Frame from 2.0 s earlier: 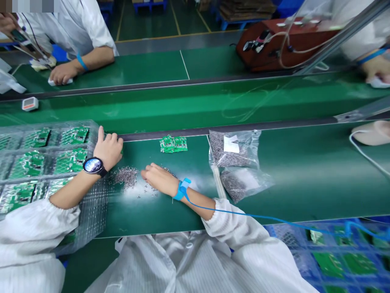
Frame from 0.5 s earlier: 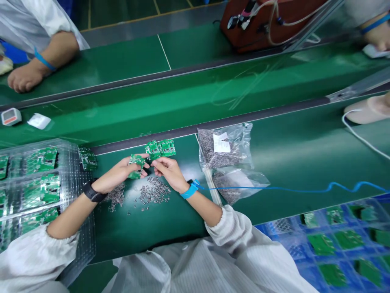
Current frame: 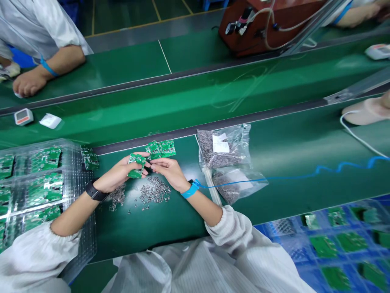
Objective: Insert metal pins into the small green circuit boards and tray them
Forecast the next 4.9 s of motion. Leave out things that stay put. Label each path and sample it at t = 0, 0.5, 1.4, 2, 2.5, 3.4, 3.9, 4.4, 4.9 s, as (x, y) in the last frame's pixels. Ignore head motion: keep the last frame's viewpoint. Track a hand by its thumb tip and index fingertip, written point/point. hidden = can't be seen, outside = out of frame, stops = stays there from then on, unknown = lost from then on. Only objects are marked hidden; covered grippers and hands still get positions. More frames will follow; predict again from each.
small green circuit board: (137, 163) (139, 163) (142, 167) (143, 170) (145, 171) (141, 152) (130, 150) (127, 151) (137, 154)
left hand: (145, 165)/(149, 156) (144, 166)/(146, 159) (147, 170)/(149, 168) (151, 171)/(148, 170) (151, 173)/(148, 170) (138, 156)/(138, 143) (134, 156)/(136, 155) (132, 157)/(133, 158) (142, 160)/(141, 153)
right hand: (151, 166)/(150, 163) (149, 167)/(151, 165) (149, 168)/(151, 168) (148, 170)/(151, 164) (148, 171)/(151, 170) (150, 168)/(149, 169) (144, 182)/(143, 182) (131, 196)/(133, 198) (144, 174)/(145, 174)

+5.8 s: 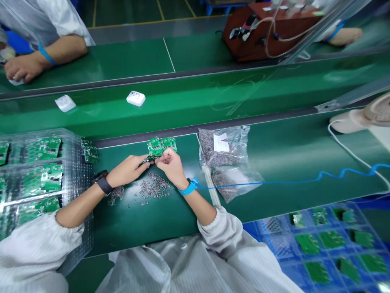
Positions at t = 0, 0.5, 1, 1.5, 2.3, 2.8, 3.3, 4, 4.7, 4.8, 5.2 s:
small green circuit board: (151, 159) (152, 161) (152, 159) (152, 157) (140, 150) stops
small green circuit board: (90, 150) (90, 150) (90, 150) (90, 150) (90, 150) (94, 155) (98, 160) (103, 154) (147, 158) (148, 157) (141, 157)
left hand: (152, 162)/(152, 166) (151, 163)/(159, 161) (152, 162)/(154, 167) (153, 161)/(153, 166) (120, 156)/(123, 141) (94, 157)/(98, 146) (97, 164)/(99, 153) (98, 153)/(103, 145) (153, 161)/(157, 153) (152, 159)/(156, 155) (152, 168)/(149, 143)
right hand: (156, 161)/(165, 159) (156, 162)/(166, 160) (157, 158)/(168, 159) (157, 156)/(166, 158) (148, 171)/(149, 170) (152, 172)/(153, 174) (159, 165)/(158, 166) (157, 165)/(155, 164) (156, 159)/(158, 159) (155, 160)/(157, 159) (153, 163)/(154, 164)

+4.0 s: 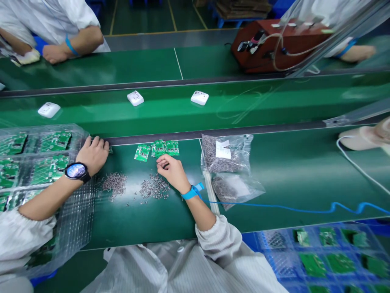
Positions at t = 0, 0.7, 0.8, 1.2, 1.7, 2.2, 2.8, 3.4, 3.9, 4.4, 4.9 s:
small green circuit board: (108, 151) (147, 152) (147, 150) (138, 148) (139, 152) (143, 152) (146, 157) (145, 159) stops
left hand: (104, 149)/(108, 142) (155, 161)/(159, 154) (154, 158)/(158, 156) (153, 168)/(153, 143) (156, 162)/(155, 158) (155, 162)/(156, 161) (155, 165)/(152, 162) stops

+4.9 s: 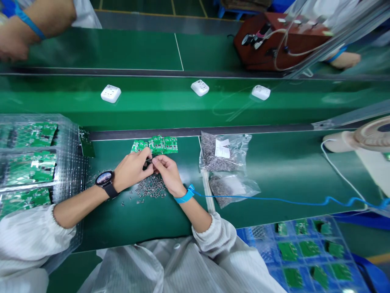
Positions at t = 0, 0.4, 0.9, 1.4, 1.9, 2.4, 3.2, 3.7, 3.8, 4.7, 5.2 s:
small green circuit board: (147, 163) (150, 161) (151, 161) (151, 162) (123, 140) (134, 143) (134, 142) (137, 147) (139, 148) (145, 154) (145, 158)
left hand: (151, 163)/(150, 160) (151, 163)/(149, 161) (152, 163)/(149, 162) (154, 163)/(150, 163) (134, 130)/(125, 132) (141, 147)/(136, 139) (140, 146)/(138, 137) (140, 149)/(143, 140) (140, 151)/(146, 141) (145, 157)/(154, 151) (148, 162)/(154, 155)
right hand: (152, 159)/(152, 163) (154, 157)/(153, 163) (153, 157)/(153, 164) (154, 157)/(154, 164) (131, 181)/(132, 184) (121, 179)/(124, 178) (121, 177)/(117, 179) (149, 155)/(148, 154) (149, 154)/(149, 153) (149, 157)/(158, 157) (149, 160)/(157, 160)

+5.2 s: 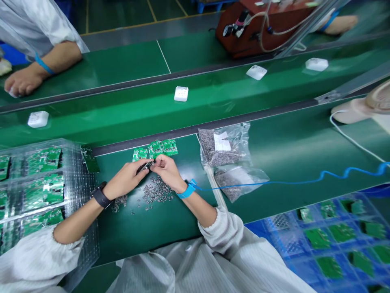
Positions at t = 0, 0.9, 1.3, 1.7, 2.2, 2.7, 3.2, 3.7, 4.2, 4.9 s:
small green circuit board: (147, 165) (133, 157) stops
small green circuit board: (87, 154) (86, 153) (85, 152) (85, 153) (86, 154) (130, 159) (135, 162) (136, 166) (138, 169) (138, 169)
left hand: (149, 169)/(155, 161) (117, 164)/(121, 148) (100, 162)/(108, 152) (101, 166)/(107, 153) (100, 162)/(101, 163) (135, 154)/(137, 155) (141, 159)/(138, 160) (142, 167)/(141, 161) (149, 171)/(152, 166) (150, 170)/(151, 167)
right hand: (151, 167)/(158, 165) (146, 173)/(144, 172) (147, 188)/(145, 183) (149, 185)/(151, 186) (146, 173)/(146, 176) (147, 173)/(146, 175) (149, 170)/(150, 172) (149, 170)/(151, 172) (151, 169)/(149, 168) (152, 169)/(153, 167)

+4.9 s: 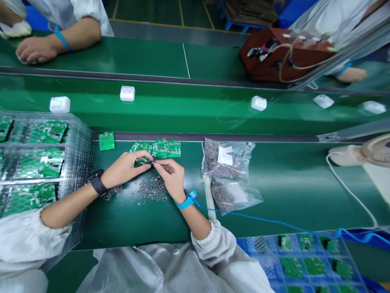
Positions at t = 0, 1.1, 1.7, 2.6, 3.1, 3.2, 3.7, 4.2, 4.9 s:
small green circuit board: (143, 161) (140, 150) (145, 158) (148, 159) (148, 162) (147, 162) (150, 159) (152, 163) (145, 159)
left hand: (152, 165)/(154, 162) (150, 151)/(141, 150) (152, 161)/(150, 154) (156, 162)/(152, 157) (153, 161)/(144, 159) (152, 160)/(147, 158) (155, 164)/(156, 161) (155, 168)/(160, 163) (155, 160)/(155, 154)
right hand: (155, 164)/(155, 163) (154, 165)/(155, 163) (157, 162)/(157, 162) (160, 161)/(158, 158) (161, 160)/(162, 157) (161, 160)/(161, 159) (160, 161)/(160, 161) (161, 162)/(158, 162) (156, 162)/(155, 160)

